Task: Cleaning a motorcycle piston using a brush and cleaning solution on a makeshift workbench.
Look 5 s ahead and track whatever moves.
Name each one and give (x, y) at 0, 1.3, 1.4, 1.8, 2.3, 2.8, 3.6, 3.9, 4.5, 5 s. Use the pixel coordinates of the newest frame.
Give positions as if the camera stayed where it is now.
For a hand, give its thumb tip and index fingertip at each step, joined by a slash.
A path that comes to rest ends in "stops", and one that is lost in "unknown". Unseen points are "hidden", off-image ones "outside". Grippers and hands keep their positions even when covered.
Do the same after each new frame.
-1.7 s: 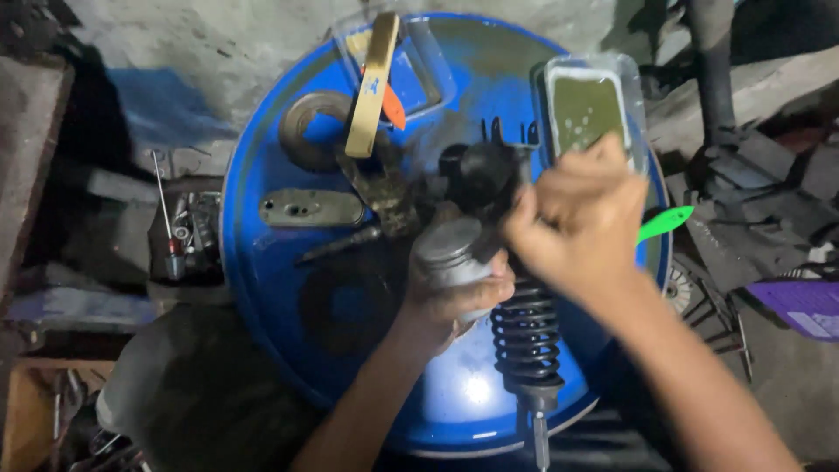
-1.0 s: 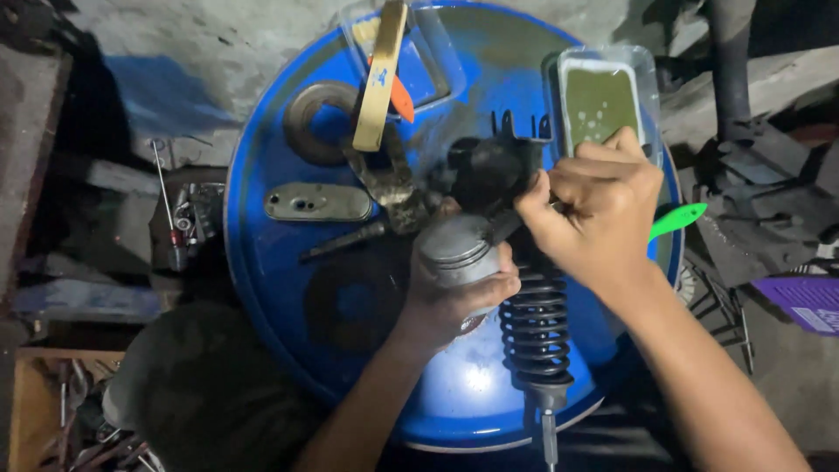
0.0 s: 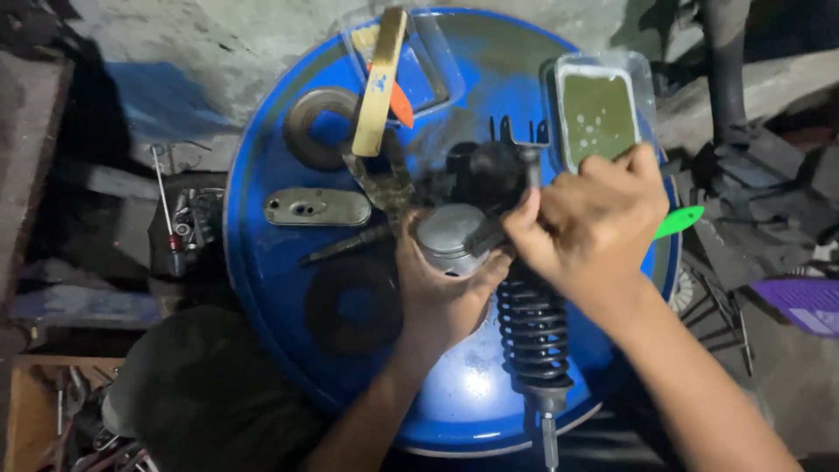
silver metal piston: (454, 245) (458, 252) (455, 248) (466, 250) (465, 250) (471, 249) (463, 249) (450, 246) stops
small black scrubbing brush: (501, 228) (505, 226) (483, 250) (492, 248) (601, 147) (627, 147) (499, 252) (500, 220) (486, 235) (483, 242)
left hand: (509, 255)/(449, 212) (513, 263)/(479, 220) (519, 265)/(496, 218) (520, 267)/(474, 215) (516, 259)/(500, 250) (523, 258)/(505, 250) (521, 262)/(511, 238) (506, 253)/(489, 239) (489, 253)/(475, 227) (505, 251)/(487, 246)
right hand: (530, 177)/(568, 237) (531, 175)/(565, 231) (520, 201)/(538, 243) (520, 196)/(550, 247) (623, 111)/(646, 158) (636, 150)/(658, 160) (509, 227)/(538, 253) (508, 207)/(526, 227) (493, 220)/(524, 249) (497, 224)/(519, 258)

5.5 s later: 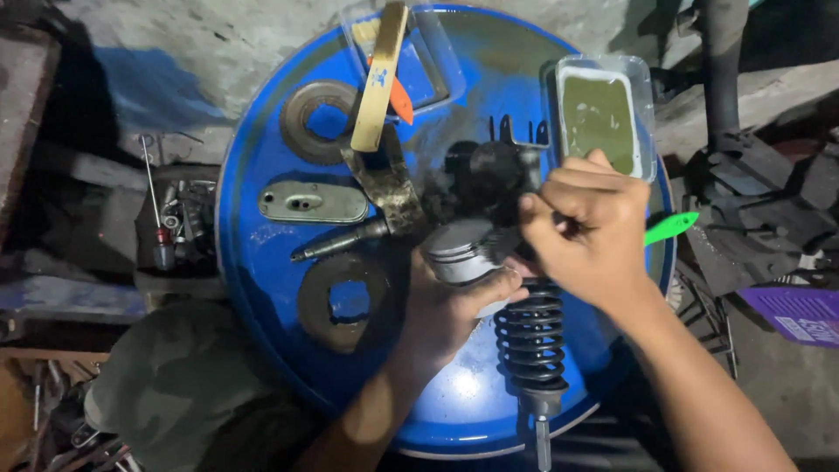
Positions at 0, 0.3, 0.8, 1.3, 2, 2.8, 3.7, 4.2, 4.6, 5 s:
silver metal piston: (465, 261) (460, 265) (467, 268) (463, 271) (468, 277) (464, 276) (448, 248) (437, 222) (431, 240) (446, 234)
small black scrubbing brush: (516, 237) (502, 241) (509, 237) (513, 241) (512, 242) (552, 212) (549, 181) (626, 135) (616, 157) (582, 169)
left hand: (523, 276)/(516, 249) (515, 279)/(502, 274) (517, 286)/(512, 285) (517, 290)/(509, 287) (517, 297)/(515, 295) (511, 302)/(520, 289) (461, 281)/(461, 218) (450, 209)/(464, 189) (468, 231)/(465, 211) (464, 259)/(467, 199)
right hand: (531, 185)/(578, 239) (514, 194)/(554, 243) (530, 190)/(557, 235) (530, 198)/(566, 242) (525, 196)/(567, 251) (567, 173)/(586, 235) (560, 174)/(565, 182) (645, 161)/(638, 139) (646, 180)/(617, 142) (605, 185)/(594, 163)

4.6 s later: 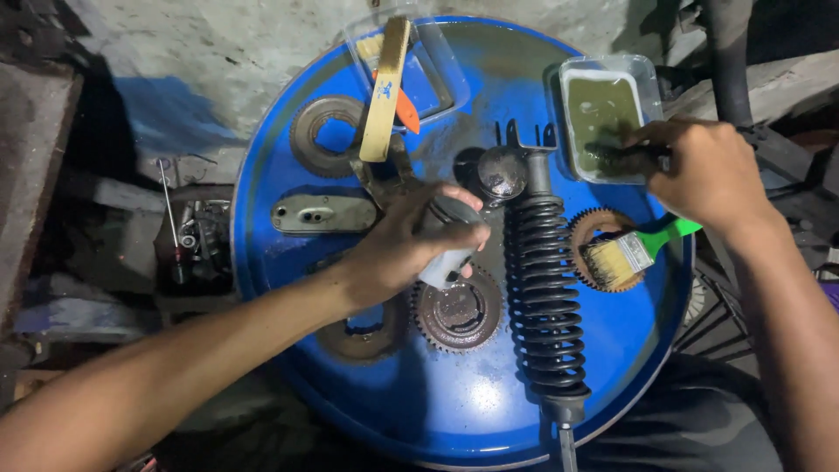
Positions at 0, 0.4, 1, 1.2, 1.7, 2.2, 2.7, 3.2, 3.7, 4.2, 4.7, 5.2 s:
silver metal piston: (448, 244) (463, 237) (463, 232) (456, 222) (451, 229) (440, 217) (438, 213) (441, 212) stops
small black scrubbing brush: (631, 152) (600, 164) (502, 218) (517, 220) (514, 219) (504, 234) (503, 231) (503, 228) (506, 232) (508, 234) (505, 239) (509, 233)
left hand: (485, 233)/(481, 213) (483, 262)/(482, 201) (482, 256)/(480, 197) (476, 247)/(472, 189) (477, 254)/(468, 191) (488, 247)/(457, 185) (488, 238)/(454, 178) (484, 235)/(458, 184) (493, 239)/(461, 193) (496, 237)/(461, 194) (500, 245)/(460, 191) (502, 241)/(456, 185)
right hand: (663, 174)/(631, 137) (625, 179)/(612, 158) (533, 245)/(510, 219) (548, 243)/(526, 227) (530, 230)/(516, 226) (495, 254)/(511, 262) (496, 253)/(510, 259) (495, 248)/(507, 258) (499, 257)/(514, 267) (501, 258)/(508, 260) (500, 255)/(514, 270) (500, 253)/(516, 266)

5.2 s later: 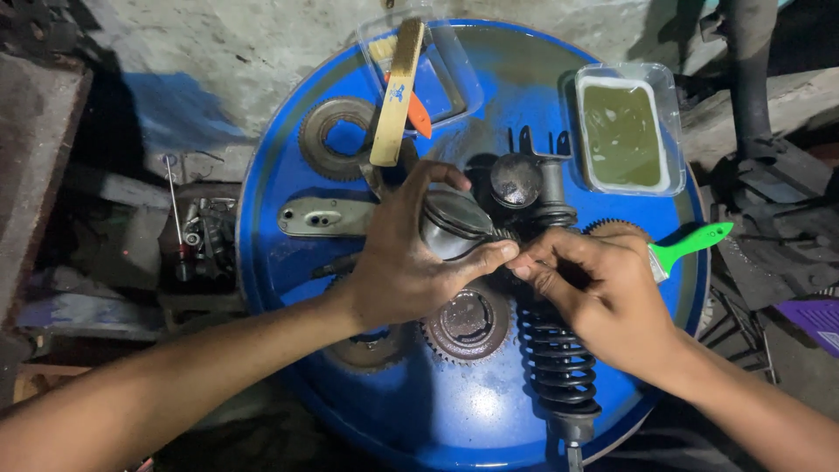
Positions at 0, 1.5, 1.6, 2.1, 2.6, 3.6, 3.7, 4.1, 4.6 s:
silver metal piston: (452, 224) (467, 242) (471, 241) (481, 259) (465, 258) (460, 254) (458, 253) (448, 246) (460, 241)
small black scrubbing brush: (518, 244) (591, 206) (567, 226) (544, 243) (525, 248) (492, 269) (526, 239) (510, 252) (479, 258)
left hand: (511, 252)/(465, 193) (430, 172)/(489, 209) (437, 171)/(493, 210) (455, 205)/(503, 221) (438, 216)/(487, 230) (518, 262)/(482, 222) (509, 265)/(472, 229) (499, 254)/(429, 201) (488, 251)/(425, 195)
right hand: (509, 264)/(525, 278) (569, 195)/(589, 186) (536, 226)/(552, 215) (547, 230)/(554, 255) (524, 234)/(541, 260) (487, 257)/(513, 284) (528, 228)/(547, 252) (513, 240)/(526, 273) (478, 249)/(501, 275)

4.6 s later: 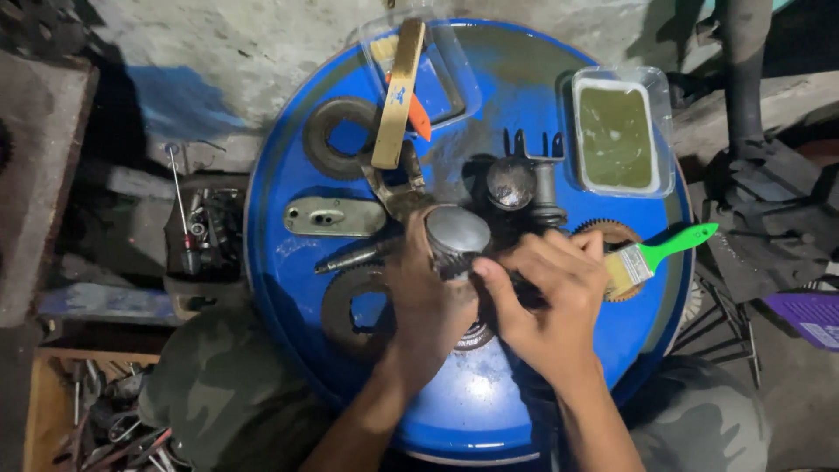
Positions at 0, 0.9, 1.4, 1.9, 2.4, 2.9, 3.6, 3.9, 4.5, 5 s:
silver metal piston: (456, 244) (454, 253) (456, 269) (457, 266) (455, 264) (459, 266) (472, 277) (480, 279) (504, 288) (495, 293)
small black scrubbing brush: (472, 265) (513, 250) (515, 269) (498, 281) (504, 271) (511, 270) (507, 301) (537, 272) (536, 275) (536, 287)
left hand: (483, 252)/(423, 202) (492, 270)/(446, 216) (503, 300)/(487, 282) (524, 292)/(487, 280) (505, 291)/(466, 265) (509, 292)/(492, 279) (526, 297)/(490, 265) (530, 307)/(504, 264) (513, 300)/(502, 249) (508, 309)/(489, 252)
right hand: (471, 257)/(492, 281) (516, 237)/(528, 265) (520, 258)/(530, 286) (498, 269)/(517, 300) (508, 262)/(527, 292) (514, 262)/(539, 293) (518, 254)/(547, 316) (561, 241)/(582, 263) (561, 247)/(588, 275) (567, 241)/(584, 295)

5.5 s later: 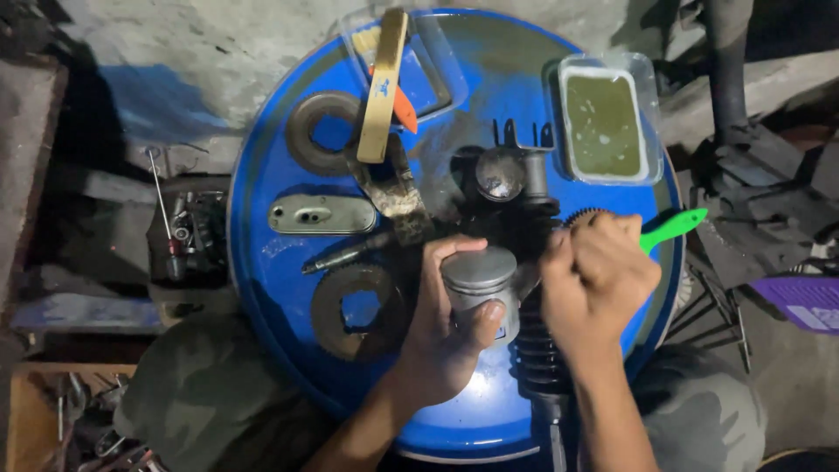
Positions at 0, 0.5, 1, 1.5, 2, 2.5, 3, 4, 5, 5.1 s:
silver metal piston: (481, 291) (483, 294) (464, 299) (457, 299) (464, 291) (457, 298) (459, 309) (448, 285) (434, 289) (434, 287)
small black scrubbing brush: (536, 270) (526, 280) (540, 265) (524, 275) (508, 289) (574, 232) (580, 263) (642, 141) (626, 162) (622, 162)
left hand: (494, 310)/(478, 250) (495, 308)/(480, 251) (492, 332)/(477, 261) (510, 337)/(464, 257) (515, 329)/(467, 287) (438, 283)/(490, 282) (446, 277)/(493, 269) (422, 256)/(473, 237) (420, 269)/(453, 254) (437, 263)/(473, 275)
right hand: (561, 223)/(578, 288) (559, 229)/(572, 289) (563, 219)/(585, 290) (546, 226)/(566, 290) (531, 245)/(555, 295) (604, 203)/(605, 274) (595, 273)/(583, 267) (652, 176)/(655, 132) (642, 181)/(629, 151) (639, 180)/(624, 154)

